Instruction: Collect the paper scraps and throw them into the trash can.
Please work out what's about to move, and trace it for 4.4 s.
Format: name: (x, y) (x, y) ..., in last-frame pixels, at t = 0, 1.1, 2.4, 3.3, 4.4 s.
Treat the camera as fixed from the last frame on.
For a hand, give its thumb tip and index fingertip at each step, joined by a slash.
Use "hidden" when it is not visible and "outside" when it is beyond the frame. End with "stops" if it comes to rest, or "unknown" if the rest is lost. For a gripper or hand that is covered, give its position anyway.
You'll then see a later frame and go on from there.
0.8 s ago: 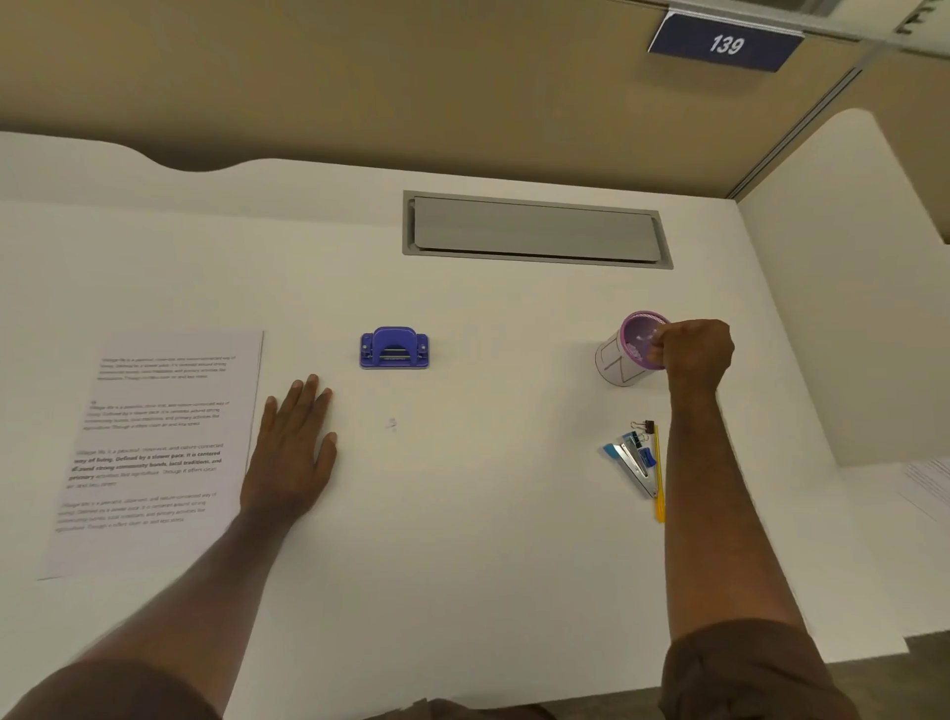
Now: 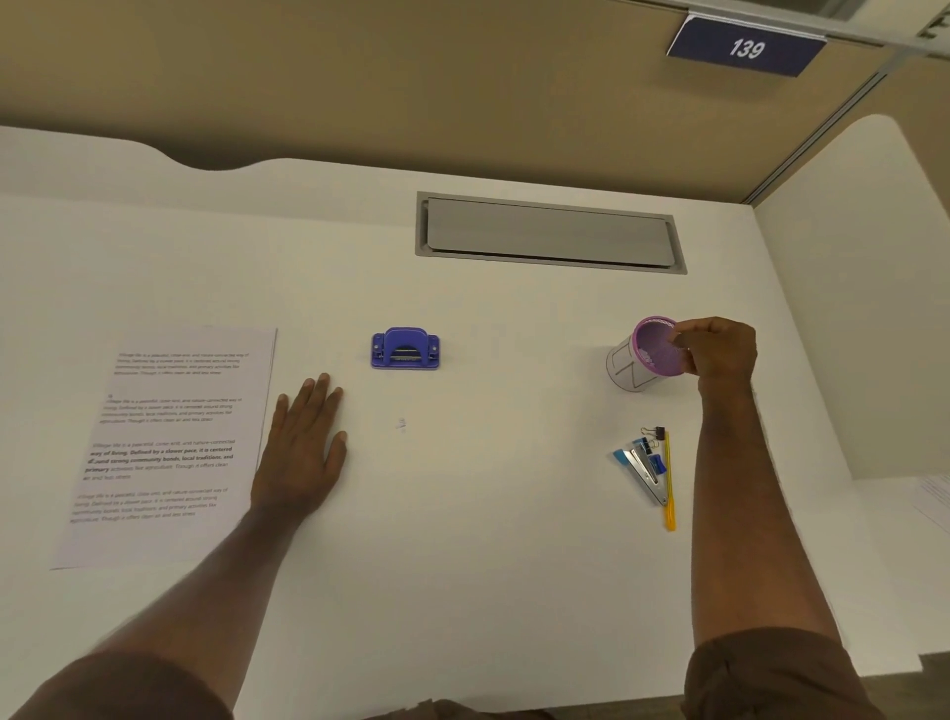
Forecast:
small white paper scrap: (401, 423) hidden hidden hidden (666, 338)
right hand: (678, 336)/(678, 330) (413, 418)/(399, 408) (406, 427)/(406, 425) (487, 381)/(481, 385) (670, 336)/(674, 341)

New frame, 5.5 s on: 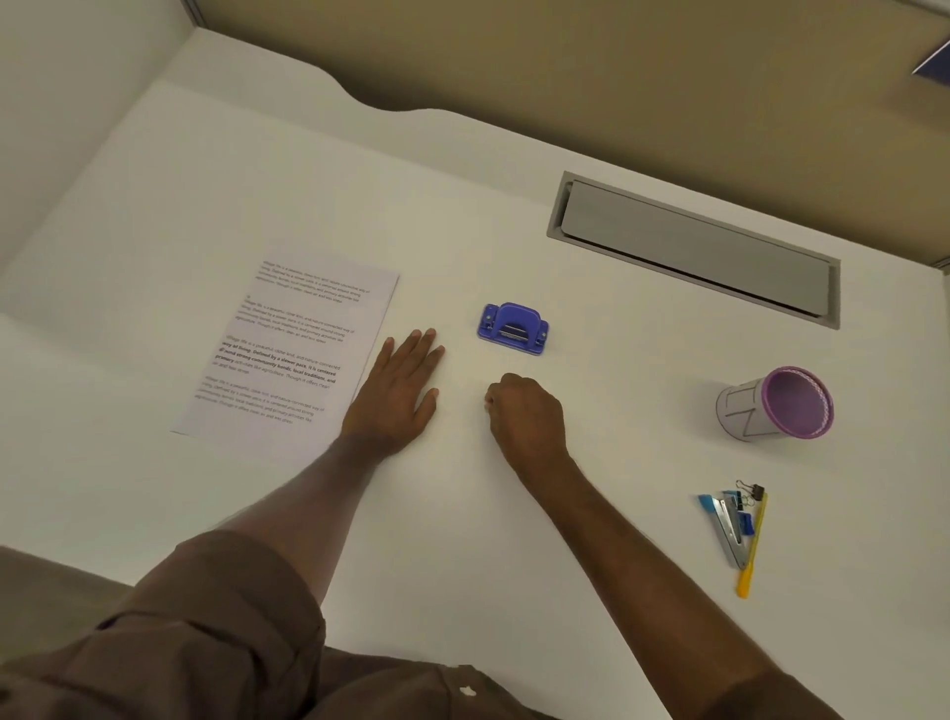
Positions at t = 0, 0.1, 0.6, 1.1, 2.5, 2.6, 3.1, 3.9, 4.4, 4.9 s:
right hand: (503, 398)/(500, 405) (508, 407)/(500, 409) (514, 407)/(513, 411) (679, 375)/(672, 371) (554, 405)/(549, 411) (529, 412)/(523, 417) (516, 410)/(506, 413) (522, 422)/(509, 419) (538, 410)/(538, 412) (817, 398)/(807, 404)

